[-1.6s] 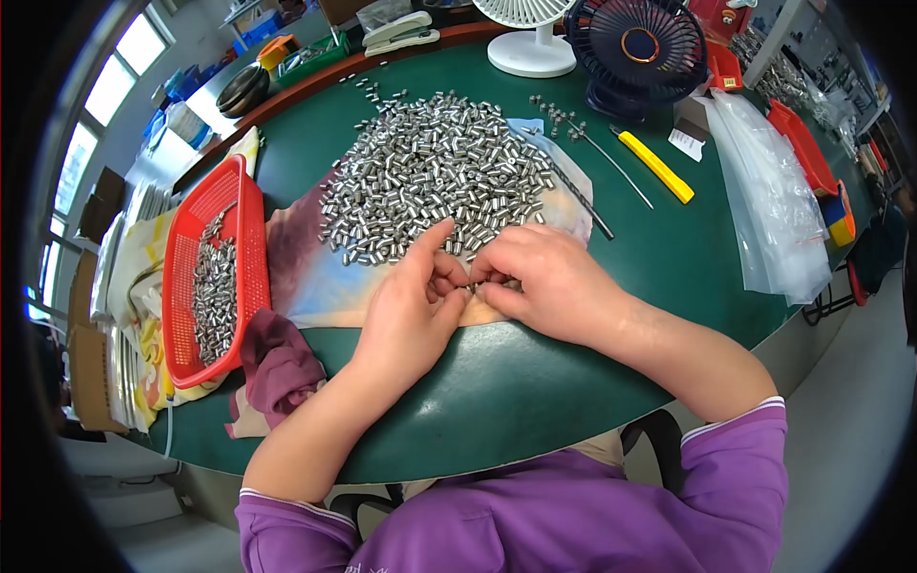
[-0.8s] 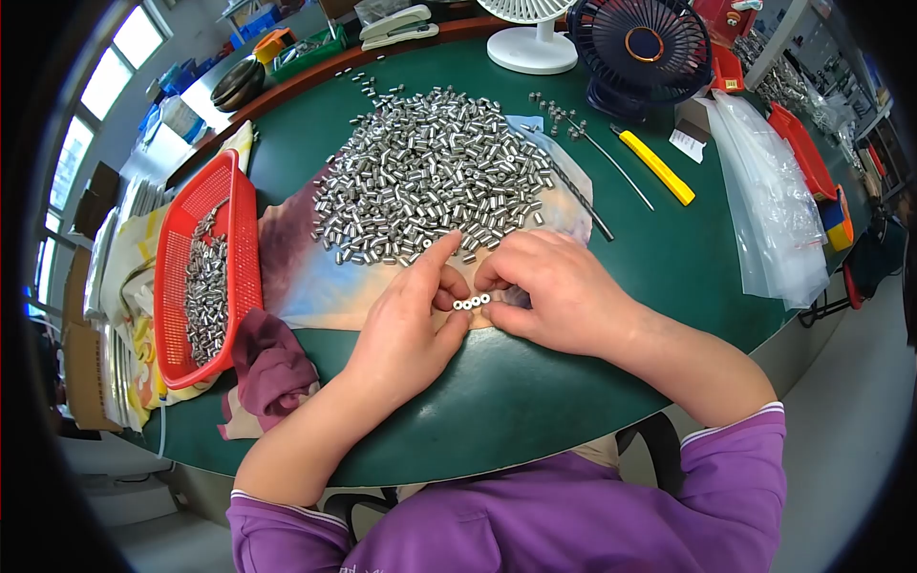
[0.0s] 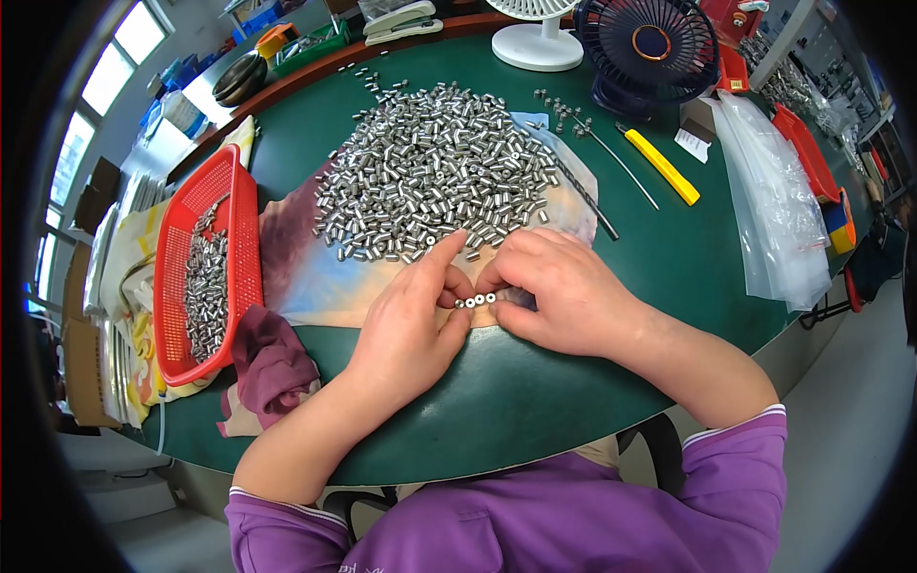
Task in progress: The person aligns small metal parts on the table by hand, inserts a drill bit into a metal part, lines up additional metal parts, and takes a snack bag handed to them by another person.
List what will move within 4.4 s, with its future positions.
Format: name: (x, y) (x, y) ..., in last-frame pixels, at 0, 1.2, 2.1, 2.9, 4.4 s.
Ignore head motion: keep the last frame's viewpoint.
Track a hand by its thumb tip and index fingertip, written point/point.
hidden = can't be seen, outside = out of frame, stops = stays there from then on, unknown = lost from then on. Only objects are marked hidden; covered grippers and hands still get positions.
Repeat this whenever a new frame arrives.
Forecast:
bunch of small silver metal parts: (476, 301) (477, 301) (478, 302) (479, 302) (387, 310)
left hand: (460, 316)/(460, 238) (459, 318)/(456, 236) (463, 317)/(465, 238) (458, 321)/(458, 239) (369, 286)/(387, 296)
right hand: (502, 305)/(497, 289) (495, 310)/(494, 290) (493, 312)/(494, 291) (501, 308)/(500, 288) (517, 264)/(513, 251)

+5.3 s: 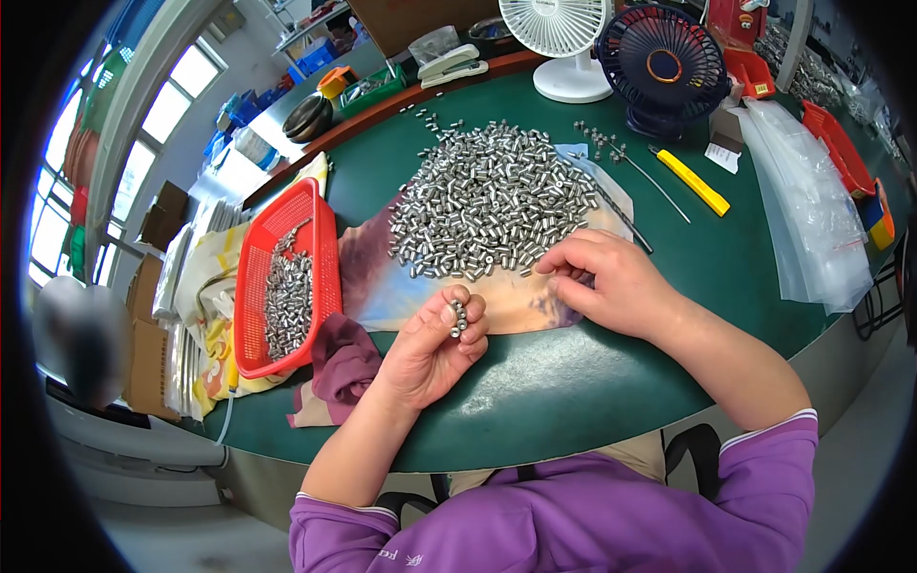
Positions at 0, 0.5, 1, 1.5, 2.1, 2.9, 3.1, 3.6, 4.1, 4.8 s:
bunch of small silver metal parts: (458, 318) (460, 316) (457, 313) (441, 311) hidden hidden hidden hidden hidden hidden
left hand: (444, 308)/(461, 298) (449, 310)/(457, 291) (444, 303)/(459, 294) (423, 293)/(445, 294) (351, 291)/(345, 258) (496, 304)/(499, 241) (493, 304)/(493, 239) (499, 313)/(497, 252) (487, 309)/(489, 244) (473, 308)/(475, 243)

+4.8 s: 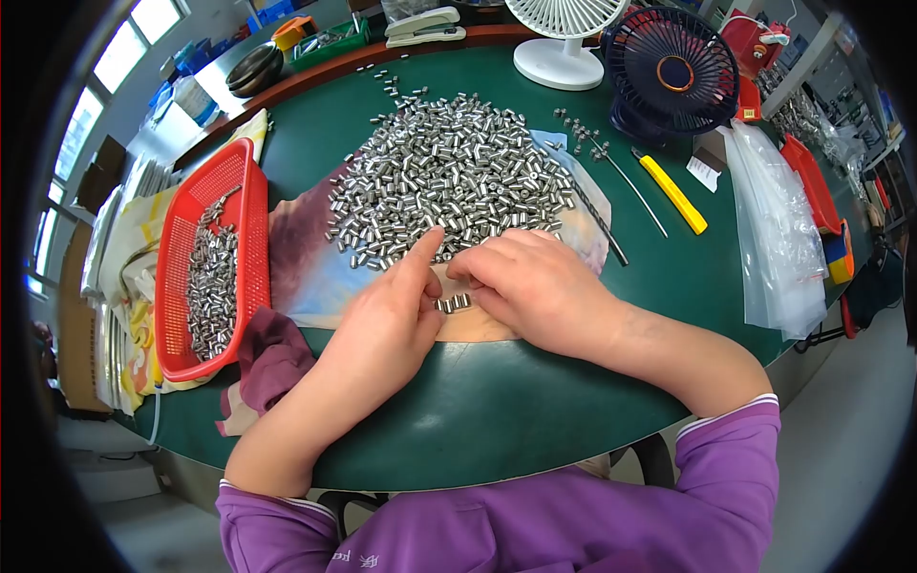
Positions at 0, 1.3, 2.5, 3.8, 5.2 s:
bunch of small silver metal parts: (454, 302) (469, 298) (467, 362) (466, 369) hidden
left hand: (428, 313)/(435, 236) (424, 306)/(432, 224) (449, 376)/(465, 285) (454, 383)/(442, 299) (463, 382)/(470, 366)
right hand: (479, 290)/(463, 276) (513, 295)/(502, 292) (485, 373)/(477, 352) (485, 376)/(482, 359) (516, 315)/(504, 300)

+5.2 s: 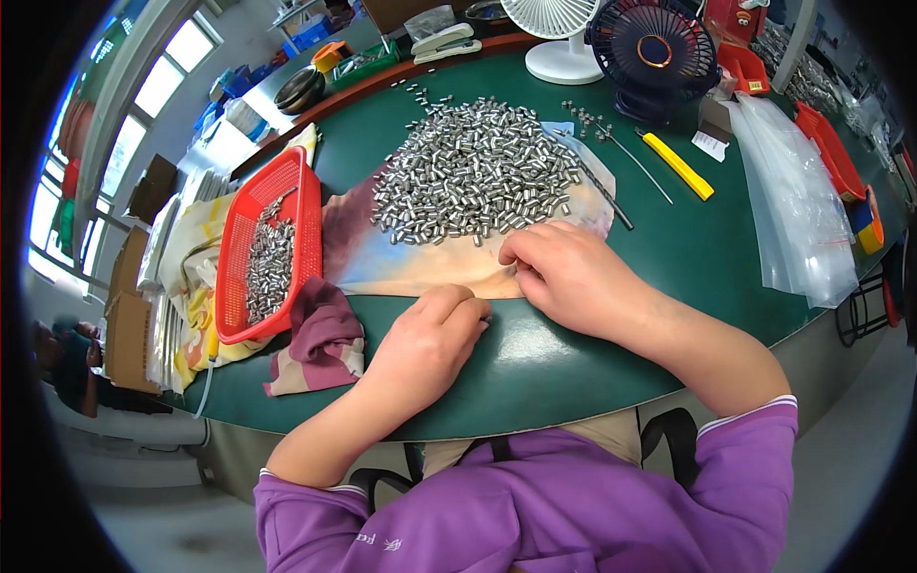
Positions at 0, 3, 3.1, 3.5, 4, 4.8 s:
bunch of small silver metal parts: hidden (379, 306) (379, 305) (367, 301) (228, 272) (391, 309)
left hand: (478, 330)/(482, 313) (368, 297)/(380, 290) (366, 295)/(380, 290) (350, 292)/(365, 285) (215, 267)/(219, 259) (380, 300)/(388, 292)
right hand: (523, 270)/(512, 257) (500, 310)/(480, 287) unknown

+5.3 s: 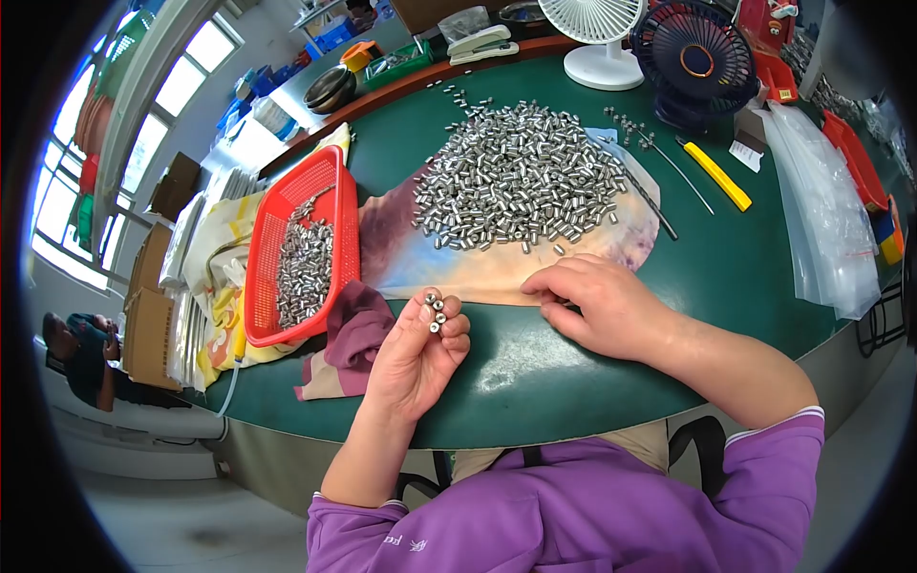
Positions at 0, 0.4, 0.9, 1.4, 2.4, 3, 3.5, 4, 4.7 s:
bunch of small silver metal parts: (436, 312) (258, 249) hidden hidden hidden hidden hidden hidden hidden
dark twist drill bit: (651, 201) (651, 201) (651, 201) (649, 200) (518, 281) (522, 282) (521, 279) (540, 262) (661, 166)
single small silver metal part: hidden hidden hidden (474, 264) (460, 283) (462, 286) stops
left hand: (422, 308)/(431, 294) (260, 257)/(257, 246) (262, 261)/(259, 242) (464, 271)/(462, 257) (452, 277)/(456, 275) (457, 290)/(451, 280) (459, 286)/(452, 278) (464, 288)/(452, 278) (464, 294)/(458, 277)

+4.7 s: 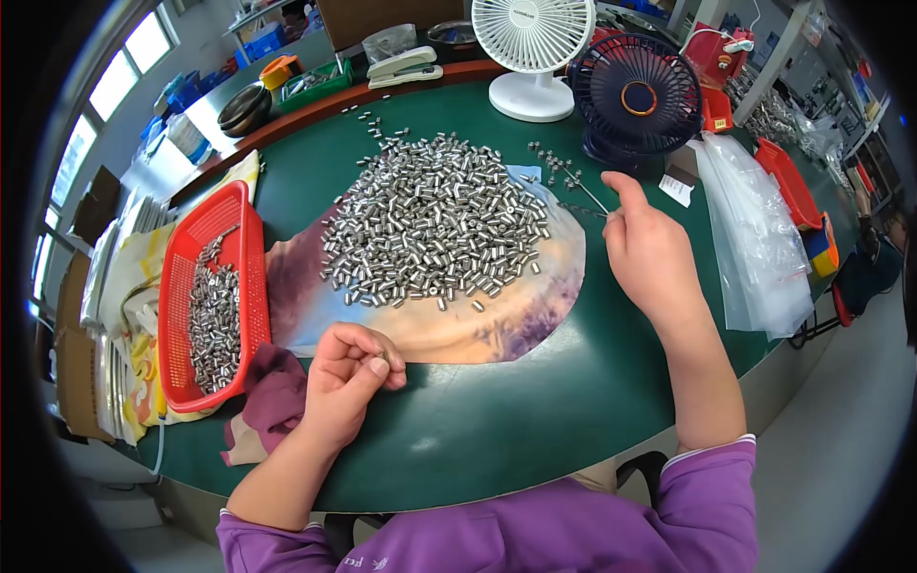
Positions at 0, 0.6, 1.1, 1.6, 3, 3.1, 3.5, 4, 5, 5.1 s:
dark twist drill bit: (590, 212) (569, 230) (574, 238) stops
single small silver metal part: (383, 358) (402, 369) (186, 306) hidden hidden hidden hidden hidden hidden hidden
bunch of small silver metal parts: hidden hidden hidden (448, 305) (429, 331) stops
left hand: (381, 363)/(373, 346) (405, 380)/(389, 342) (187, 320)/(180, 314) (425, 325)/(438, 274) (419, 344)/(414, 271) (421, 345)/(415, 274) (411, 340)/(418, 274) (412, 350)/(410, 275) (394, 343)/(408, 273) (397, 343)/(412, 273)
right hand: (616, 219)/(611, 183) (594, 258)/(592, 211) (515, 291)/(507, 280) (474, 326)/(459, 300) (453, 335)/(446, 318) (457, 333)/(448, 315) (459, 332)/(450, 324) (456, 342)/(444, 330) (451, 336)/(432, 313) (456, 332)/(435, 308)

